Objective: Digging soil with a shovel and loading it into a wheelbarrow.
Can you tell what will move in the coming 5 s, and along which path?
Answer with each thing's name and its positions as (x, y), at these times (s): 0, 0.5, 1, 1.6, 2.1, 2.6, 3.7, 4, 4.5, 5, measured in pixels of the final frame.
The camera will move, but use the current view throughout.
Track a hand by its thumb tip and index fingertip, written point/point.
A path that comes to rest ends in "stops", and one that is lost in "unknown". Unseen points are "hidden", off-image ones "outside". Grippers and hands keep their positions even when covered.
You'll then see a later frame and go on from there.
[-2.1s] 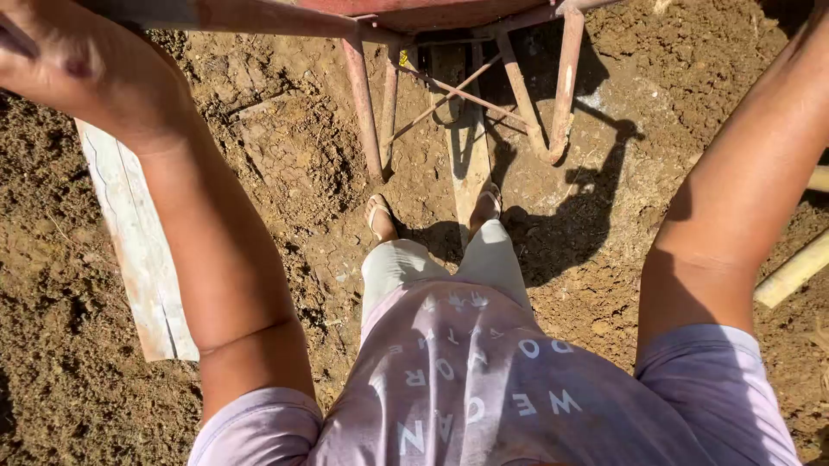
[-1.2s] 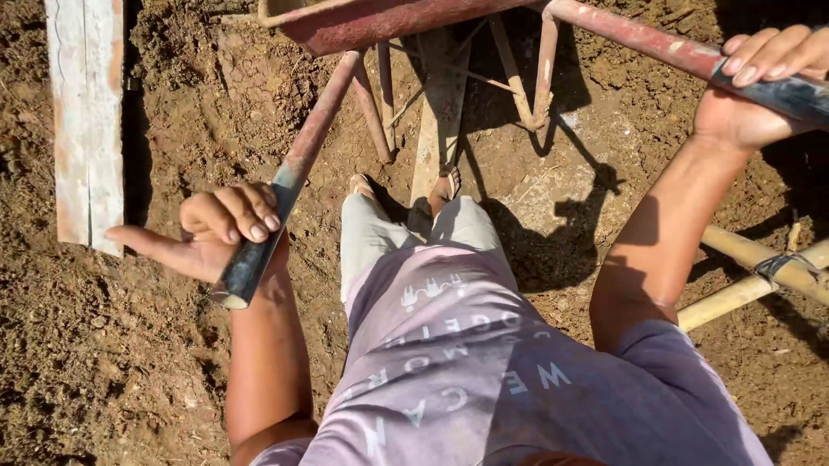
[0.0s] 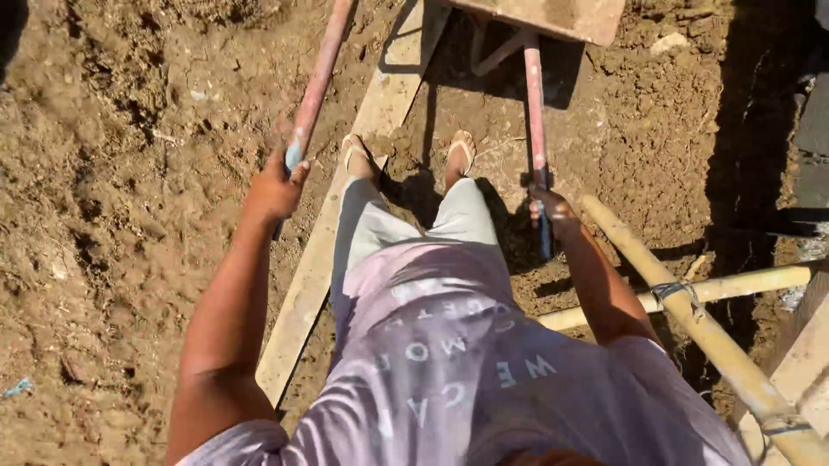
red metal wheelbarrow: (538, 16) outside (540, 40) (513, 22) outside outside (288, 156) (286, 187) (442, 212) (432, 250)
left hand: (308, 160)/(284, 142) (305, 168)/(286, 162) (319, 183)/(303, 176) (351, 193)/(337, 190) (179, 254)/(183, 213) unknown
right hand: (537, 196)/(525, 196) (517, 196)/(520, 206) (503, 205)/(505, 220) (509, 193)/(511, 204) (435, 105)/(437, 105) (328, 68)/(335, 67) (281, 208)/(277, 190) (281, 221)/(279, 208) (244, 213)/(250, 203) (206, 215)/(213, 208)

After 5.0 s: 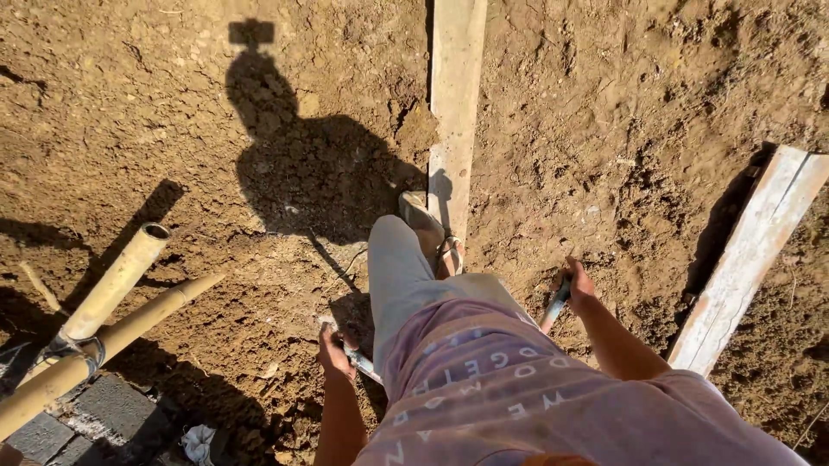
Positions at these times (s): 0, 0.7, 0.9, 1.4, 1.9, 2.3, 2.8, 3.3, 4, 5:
red metal wheelbarrow: (369, 369) (349, 370) (346, 343) (357, 253) (338, 11) outside outside hidden hidden hidden
left hand: (323, 321)/(342, 340) (283, 325)/(305, 341) (262, 297)/(292, 313) (237, 162)/(278, 178) outside outside outside unknown
right hand: (567, 255)/(559, 270) (588, 221)/(571, 251) (582, 177)/(563, 211) (627, 76)/(601, 106) outside outside outside outside unknown

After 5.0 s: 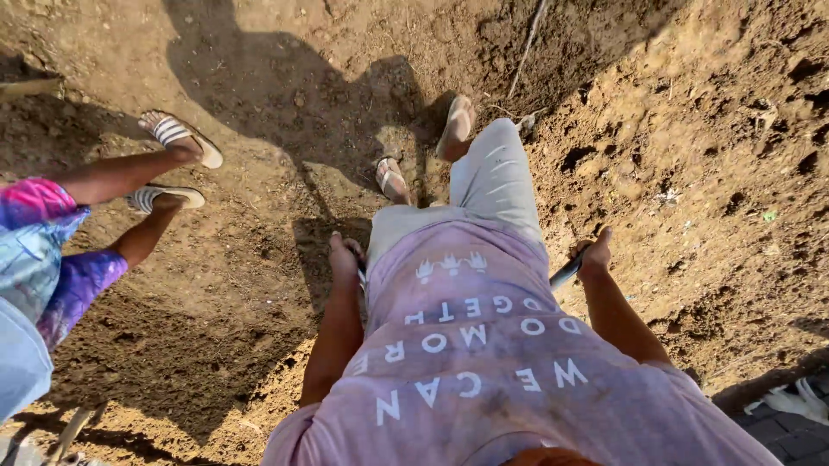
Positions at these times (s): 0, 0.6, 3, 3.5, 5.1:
red metal wheelbarrow: (560, 278) (368, 183) (405, 5) (379, 85) (379, 85)
left hand: (335, 236)/(357, 255) (296, 62)/(325, 81) outside outside outside
right hand: (614, 236)/(587, 251) (633, 40)/(618, 66) outside outside unknown

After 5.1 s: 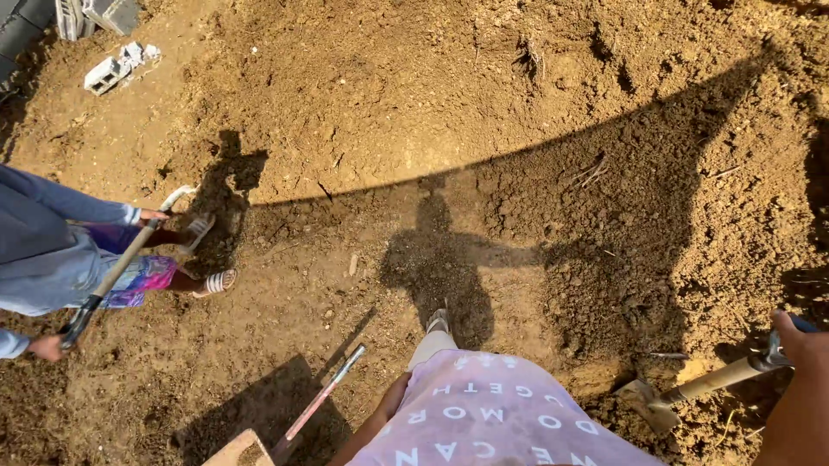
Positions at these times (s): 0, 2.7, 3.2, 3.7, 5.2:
wooden shovel with black D-grip: (710, 381) (699, 379) (688, 363) (687, 372) (620, 384)
right hand: (782, 310)/(797, 331) (742, 341)/(796, 359) (725, 329)/(776, 345) (723, 324)/(776, 344) (542, 365)/(569, 362)

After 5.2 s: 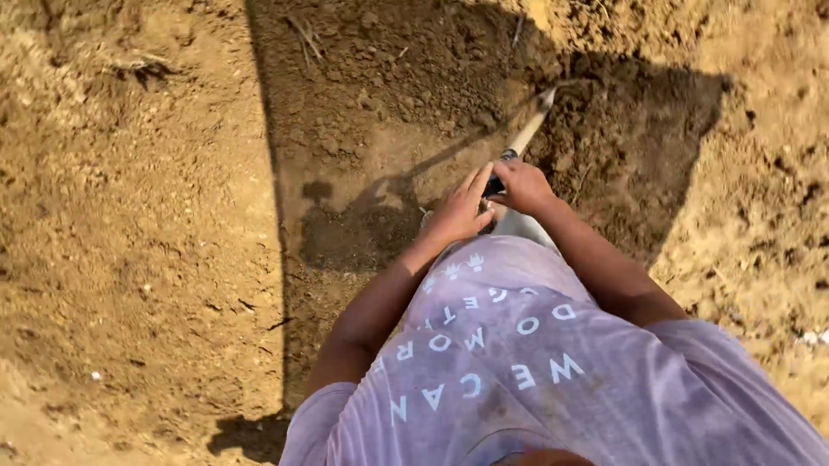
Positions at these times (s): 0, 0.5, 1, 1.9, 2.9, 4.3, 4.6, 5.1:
wooden shovel with black D-grip: (527, 133) (514, 139) (501, 125) (423, 90) (394, 81) (330, 26) outside (347, 48)
left hand: (494, 217)/(491, 168) (488, 208)/(479, 172) (438, 184)/(437, 180) (339, 122)/(331, 127) (281, 113)/(276, 137) (229, 53)/(231, 67) (229, 4)/(221, 25) (231, 68)/(229, 86)
right hand: (493, 196)/(496, 169) (479, 205)/(500, 181) (540, 289)/(540, 298) (425, 90)/(411, 98) (369, 93)/(367, 104) (273, 74)/(281, 61) (285, 36)/(285, 19) (290, 83)/(279, 64)

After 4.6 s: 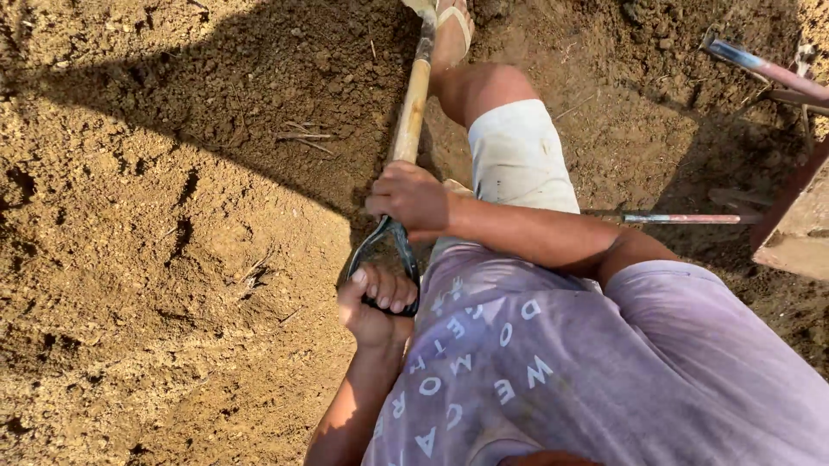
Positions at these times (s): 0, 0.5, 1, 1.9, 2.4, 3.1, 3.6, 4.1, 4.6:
wooden shovel with black D-grip: (412, 116) (399, 138) (406, 77) (414, 87) (383, 71) (412, 13) (397, 68) (405, 86) (421, 99)
left hand: (364, 258)/(375, 276) (353, 256)/(367, 269) (357, 222)/(371, 244) (385, 216)/(400, 235) (308, 184)/(325, 201) (377, 139)/(391, 159) (330, 177)/(347, 188) (328, 236)/(346, 232) (340, 242)/(361, 241)
right hand: (386, 209)/(378, 200) (387, 211)/(368, 209) (401, 184)/(371, 171) (428, 181)/(403, 174) (361, 154)/(345, 150) (404, 128)/(396, 109) (426, 117)/(409, 87) (405, 21)/(412, 37) (433, 47)/(442, 48)

